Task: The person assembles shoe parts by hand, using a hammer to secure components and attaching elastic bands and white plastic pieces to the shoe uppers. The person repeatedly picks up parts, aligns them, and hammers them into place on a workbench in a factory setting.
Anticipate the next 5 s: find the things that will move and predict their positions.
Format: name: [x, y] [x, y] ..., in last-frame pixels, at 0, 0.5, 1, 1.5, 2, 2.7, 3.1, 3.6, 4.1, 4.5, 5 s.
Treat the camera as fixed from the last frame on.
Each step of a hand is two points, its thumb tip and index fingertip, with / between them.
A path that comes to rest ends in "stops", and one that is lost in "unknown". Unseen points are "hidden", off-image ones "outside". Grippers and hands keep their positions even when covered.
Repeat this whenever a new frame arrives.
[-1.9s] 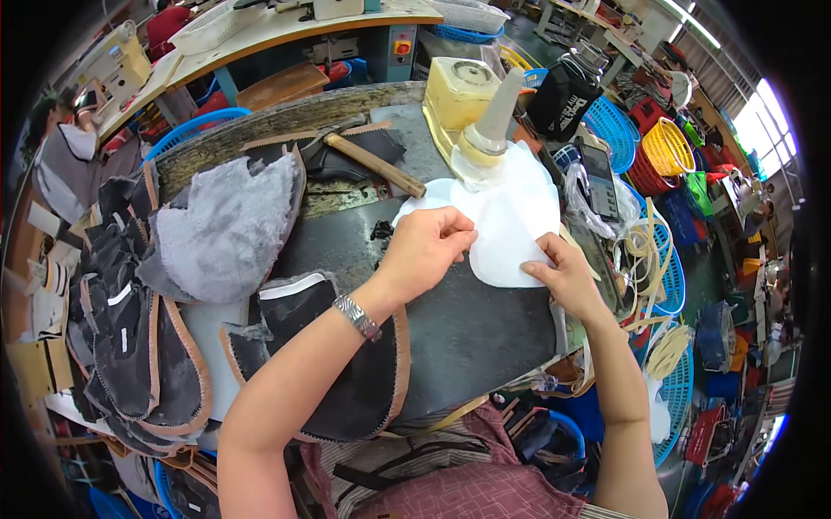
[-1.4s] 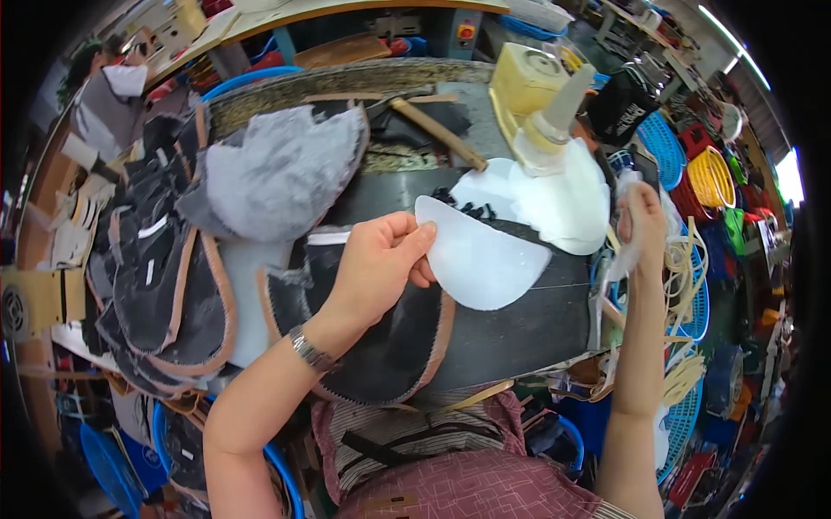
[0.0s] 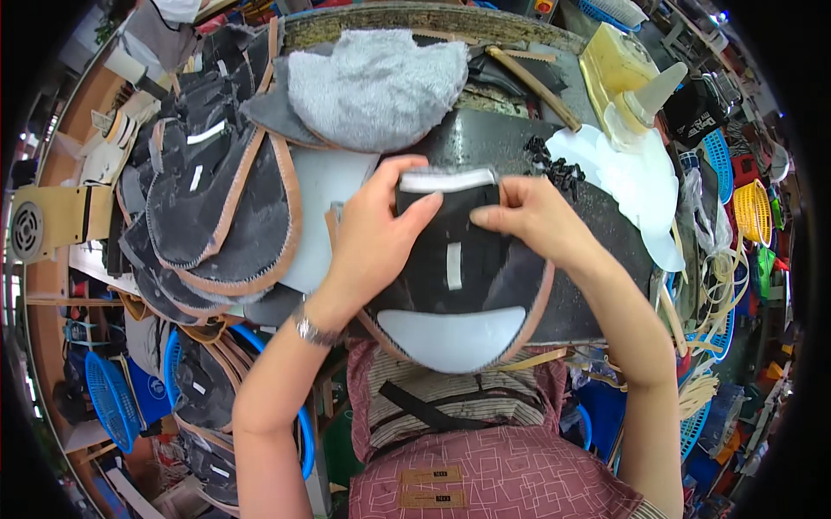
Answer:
black shoe upper with fluffy grey lining: [449, 266] [408, 284] [464, 251] [447, 358] [460, 332] [456, 328] [464, 304] [473, 288] [489, 277] [371, 78] [386, 84]
black shoe upper with smooth grey lining: [201, 188] [201, 188] [201, 188] [201, 188] [201, 188] [201, 188] [201, 188] [201, 188] [201, 188] [207, 198] [404, 276]
white half-moon plastic piece: hidden hidden hidden hidden hidden hidden hidden hidden hidden [670, 226] [657, 251]
left hand: [432, 197]/[423, 161] [458, 389]/[504, 366] [439, 323]/[454, 299] [424, 268]/[428, 247] [428, 276]/[437, 249] [448, 244]/[436, 226] [446, 243]/[457, 213] [464, 270]/[452, 221] [221, 215]/[207, 201] [200, 157]/[180, 140] [318, 185]/[298, 149]
right hand: [475, 216]/[507, 222] [550, 321]/[544, 300] [504, 292]/[491, 271] [492, 274]/[475, 250] [486, 286]/[480, 266] [525, 328]/[502, 253] [526, 343]/[495, 323] [489, 358]/[469, 341] [542, 332]/[524, 323] [423, 215]/[396, 142] [665, 263]/[679, 255]

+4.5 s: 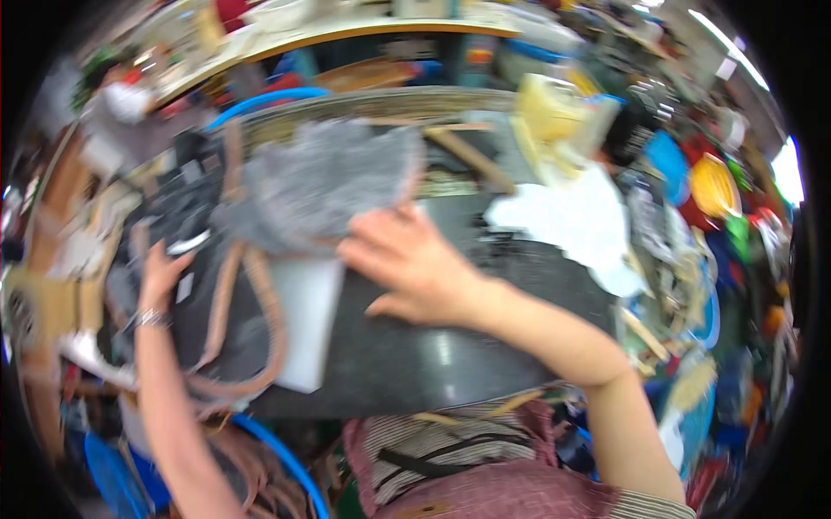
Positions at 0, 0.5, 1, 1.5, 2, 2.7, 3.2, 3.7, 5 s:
black shoe upper with smooth grey lining: [195, 292] [383, 362] [415, 340] [415, 340] [417, 338] [436, 340] [439, 402] [443, 387] [454, 381]
white half-moon plastic piece: [614, 270] [616, 282] [439, 380] [413, 400] [412, 403] [436, 405] hidden hidden hidden
left hand: [184, 254]/[163, 236] [299, 301]/[278, 269] [409, 373]/[408, 350] [377, 398]/[377, 364] [386, 281]/[365, 247] [397, 346]/[401, 321] [404, 329]/[401, 314] [391, 350]/[401, 322] [463, 382]/[447, 332]
right hand: [392, 305]/[359, 251] [627, 290]/[639, 278] [493, 362]/[488, 354] [461, 379]/[466, 368] [435, 281]/[462, 282] [465, 318]/[446, 300] [455, 330]/[442, 314] [454, 339]/[447, 325] [524, 406]/[496, 401]

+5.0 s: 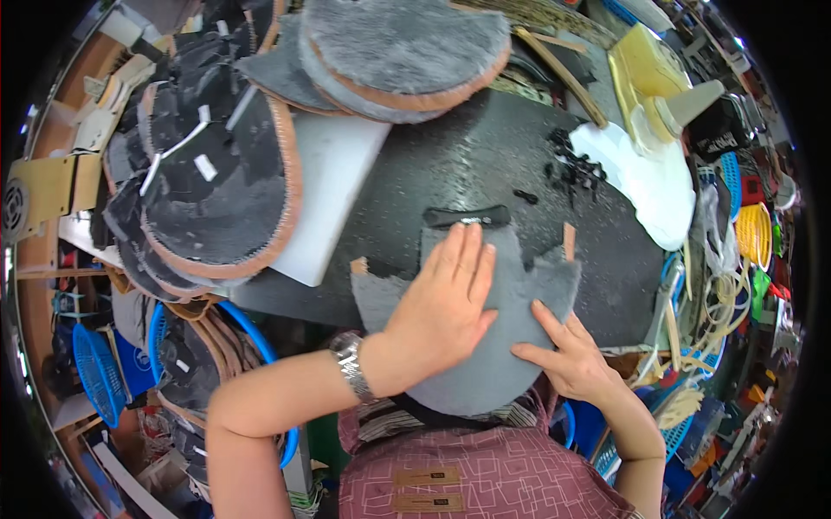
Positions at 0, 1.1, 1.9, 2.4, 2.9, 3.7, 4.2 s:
black shoe upper with smooth grey lining: [474, 311] [372, 38] stops
black shoe upper with mottled grey fur lining: [214, 182] [218, 218] [441, 245] [445, 237] stops
white half-moon plastic piece: hidden hidden [675, 226] [678, 258] [649, 314] [488, 309] [448, 309]
left hand: [489, 316]/[488, 251] [85, 229]/[74, 203] [423, 380]/[445, 336] [556, 280]/[532, 179] [646, 247]/[637, 262] [417, 280]/[408, 247] [391, 294]/[383, 239]
right hand: [543, 363]/[517, 350] [479, 195]/[478, 132] [693, 234]/[698, 230] [736, 296]/[737, 288] [698, 321]/[699, 313] [557, 273]/[551, 272] [504, 285]/[509, 284]

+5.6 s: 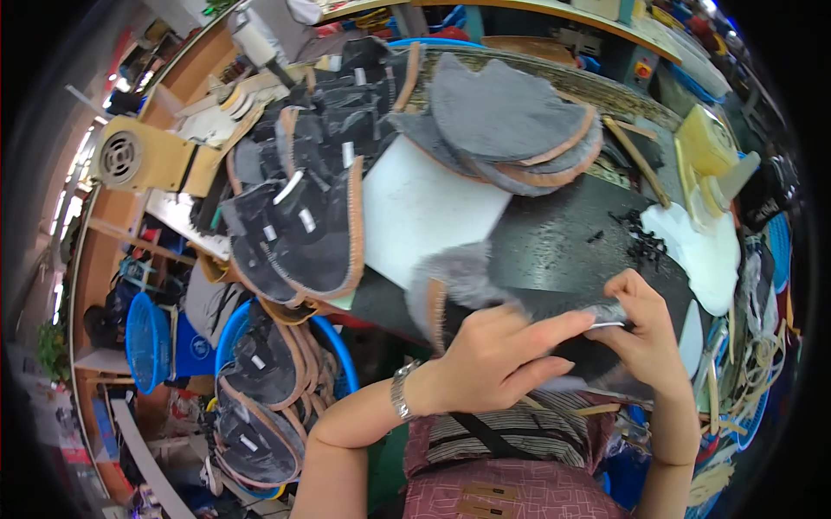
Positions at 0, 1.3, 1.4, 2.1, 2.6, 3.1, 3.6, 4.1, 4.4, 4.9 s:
black shoe upper with mottled grey fur lining: [532, 324] [537, 370] [537, 368] [537, 362] [550, 354] [551, 349] [549, 353] [558, 337] [549, 346] [547, 346]
left hand: [553, 369]/[578, 314] [526, 299]/[538, 279] [525, 299]/[536, 279] [520, 316]/[542, 299] [556, 279]/[576, 267] [568, 325]/[581, 281] [571, 333]/[590, 289] [556, 322]/[586, 285] [565, 328]/[587, 293] [570, 330]/[589, 294]
right hand: [589, 328]/[592, 302] [577, 311]/[573, 290] [576, 311]/[573, 292] [594, 357]/[583, 310] [591, 419]/[573, 410] [588, 407]/[582, 390] [589, 398]/[587, 376] [534, 400]/[535, 379] [596, 382]/[602, 363] [608, 386]/[613, 370]

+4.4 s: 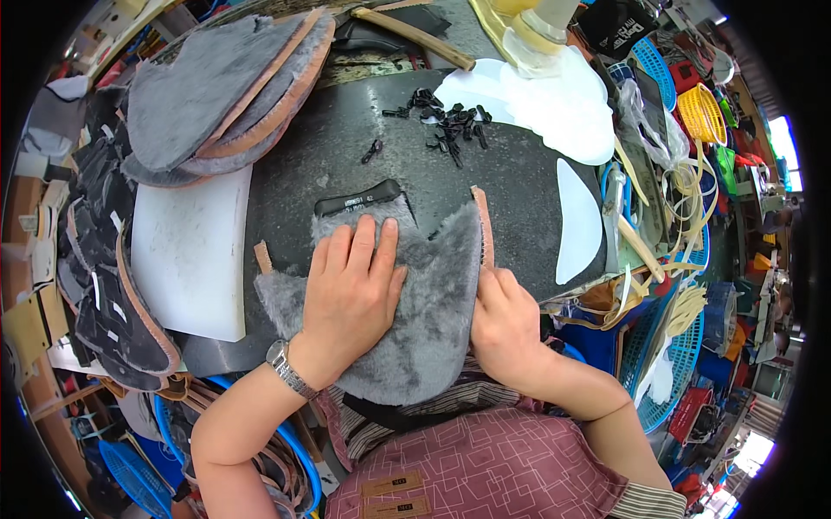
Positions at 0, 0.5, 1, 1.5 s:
left hand: [393, 274]/[395, 224] [401, 274]/[398, 225] [403, 275]/[401, 225] [320, 316]/[292, 269]
right hand: [468, 313]/[464, 290] [490, 307]/[484, 290] [479, 357]/[458, 328] [381, 344]/[358, 290]

